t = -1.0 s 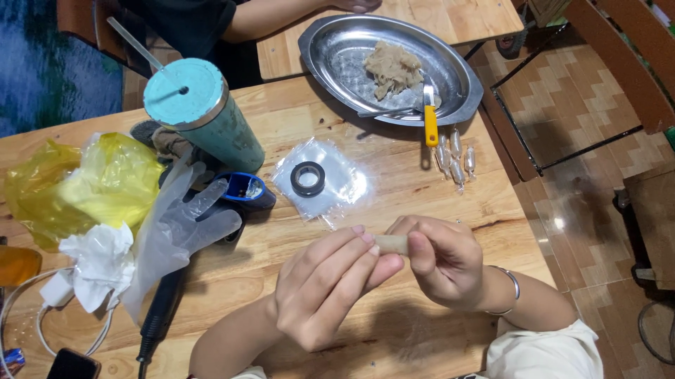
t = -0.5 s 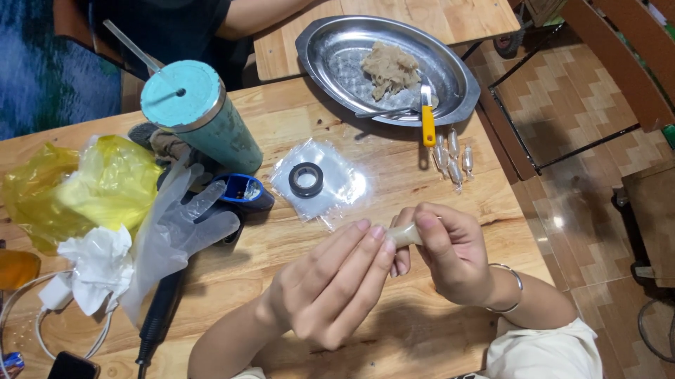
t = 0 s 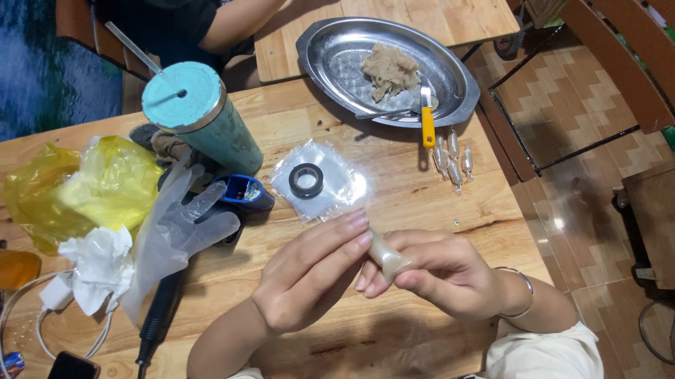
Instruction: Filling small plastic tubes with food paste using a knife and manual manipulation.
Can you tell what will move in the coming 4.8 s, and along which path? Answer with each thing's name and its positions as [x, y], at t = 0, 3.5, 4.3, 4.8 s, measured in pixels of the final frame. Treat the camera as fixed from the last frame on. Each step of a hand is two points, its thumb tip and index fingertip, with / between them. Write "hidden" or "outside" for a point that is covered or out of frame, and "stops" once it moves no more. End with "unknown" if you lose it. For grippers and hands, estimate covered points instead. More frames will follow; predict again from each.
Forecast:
small beige roll of food paste: [386, 256] hidden hidden [433, 300]
black tape roll: [306, 181] [291, 174] [278, 188] [278, 188]
left hand: [357, 266]/[363, 238] [319, 178]/[308, 160] [289, 143]/[312, 126] [391, 254]/[435, 235]

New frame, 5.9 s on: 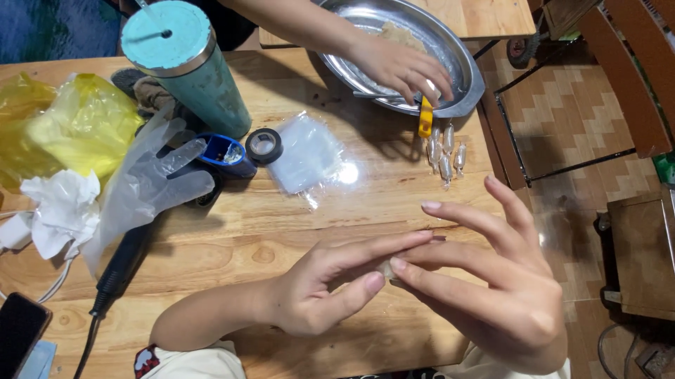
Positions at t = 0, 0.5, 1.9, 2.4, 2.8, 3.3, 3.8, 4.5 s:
small beige roll of food paste: [387, 270] [405, 257] [391, 250] [383, 249] [388, 247] [386, 256] [371, 251] [367, 249]
clear plastic wrapper sheet: hidden hidden hidden [383, 239] [388, 241] [388, 253] [378, 247] [363, 247]
left hand: [380, 278]/[420, 236] [374, 263]/[404, 243] [358, 266]/[385, 232] [350, 257]/[376, 225] [352, 259]/[381, 228] [355, 268]/[376, 238] [338, 268]/[371, 270] [360, 289]/[345, 231]
right hand: [407, 280]/[398, 271] [388, 268]/[398, 240] [403, 262]/[399, 235] [393, 264]/[435, 225] [400, 254]/[412, 228] [403, 265]/[404, 241] [395, 259]/[401, 239] [388, 255]/[399, 234]

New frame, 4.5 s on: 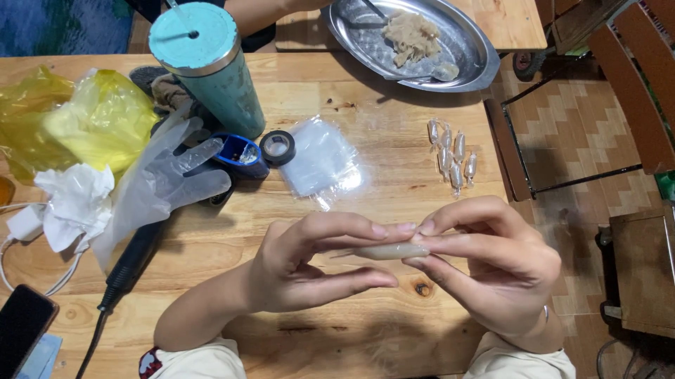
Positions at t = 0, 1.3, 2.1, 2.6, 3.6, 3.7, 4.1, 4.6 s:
small beige roll of food paste: [392, 252] [406, 259] [406, 228] [414, 245] [418, 246] [418, 243] [407, 217] [388, 205]
clear plastic wrapper sheet: [388, 249] [406, 259] [408, 228] [426, 245] [423, 241] [422, 239] [423, 211] [391, 192]
left hand: [385, 291]/[376, 232] [362, 274]/[401, 248] [375, 246]/[390, 221] [380, 264]/[398, 245] [385, 269]/[410, 245] [387, 270]/[410, 244] [381, 234]/[393, 210] [369, 226]/[361, 185]
right hand: [410, 259]/[423, 238] [427, 261]/[434, 241] [370, 259]/[426, 214] [392, 253]/[418, 227] [395, 249]/[407, 241] [395, 248]/[408, 238] [401, 234]/[399, 214] [401, 243]/[419, 176]

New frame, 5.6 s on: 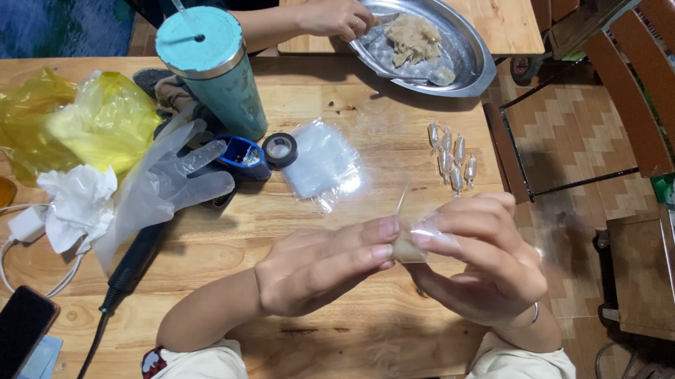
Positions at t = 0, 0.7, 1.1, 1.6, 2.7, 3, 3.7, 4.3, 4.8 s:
small beige roll of food paste: [407, 251] [407, 271] [397, 250] [407, 249] [402, 231] [397, 235] [411, 237] [412, 235] [417, 239]
clear plastic wrapper sheet: [412, 230] [417, 252] [403, 244] [408, 245] [412, 231] [405, 236] [413, 236] stops
left hand: [383, 266]/[382, 249] [382, 287]/[389, 252] [390, 272]/[386, 231] [385, 269]/[393, 241] [385, 243]/[397, 218] [387, 248]/[395, 222] [369, 249]/[390, 225] [359, 243]/[392, 222] [357, 261]/[384, 252]
right hand: [407, 261]/[424, 233] [413, 276]/[414, 251] [421, 253]/[436, 227] [416, 265]/[420, 224] [422, 246]/[432, 220] [420, 244]/[427, 222] [433, 241]/[436, 217] [434, 238]/[440, 219] [440, 247]/[443, 224]

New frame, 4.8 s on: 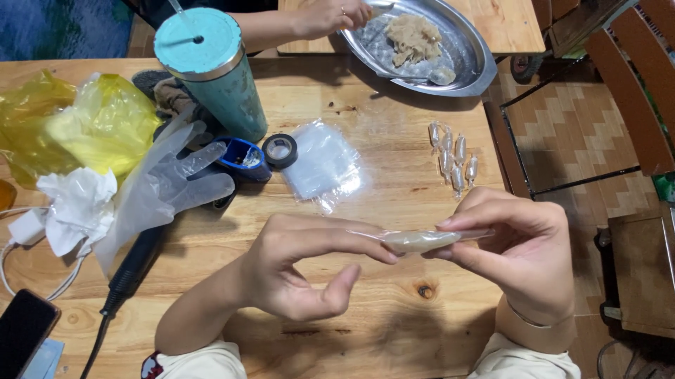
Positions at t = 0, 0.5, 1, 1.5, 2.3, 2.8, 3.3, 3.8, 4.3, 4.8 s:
small beige roll of food paste: [419, 242] [402, 245] [399, 246] [395, 254] [390, 240] [396, 247] [397, 248] [384, 236] [395, 227] [372, 240]
clear plastic wrapper sheet: [420, 239] [402, 243] [399, 245] [386, 252] [380, 238] [387, 247] [389, 248] [376, 236] [382, 226] [366, 241]
left hand: [359, 265]/[386, 255] [382, 264]/[391, 235] [369, 245]/[390, 241] [371, 244]/[383, 245] [381, 250]/[386, 226] [382, 258]/[396, 236] [388, 259]/[394, 235] [387, 256]/[390, 217] [358, 265]/[369, 197] [352, 258]/[341, 235]
right hand: [442, 250]/[445, 226] [427, 249]/[427, 231] [424, 254]/[427, 232] [450, 266]/[437, 259] [429, 288]/[432, 215] [412, 252]/[423, 226] [412, 262]/[421, 230] [416, 258]/[411, 247] [430, 234]/[436, 225] [402, 242]/[400, 228]

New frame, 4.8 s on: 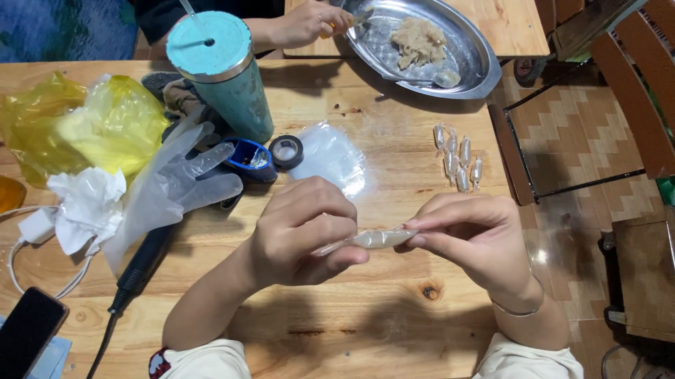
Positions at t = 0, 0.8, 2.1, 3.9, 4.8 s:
small beige roll of food paste: [381, 239] [378, 231] [376, 222] hidden [400, 240]
clear plastic wrapper sheet: [374, 240] [378, 231] [376, 222] hidden [400, 240]
left hand: [363, 256]/[351, 234] [347, 229]/[347, 238] [356, 205]/[347, 234] unknown
right hand: [409, 242]/[408, 228] [407, 240]/[404, 224] [409, 226]/[389, 246] [343, 351]/[316, 348] [435, 228]/[409, 223]

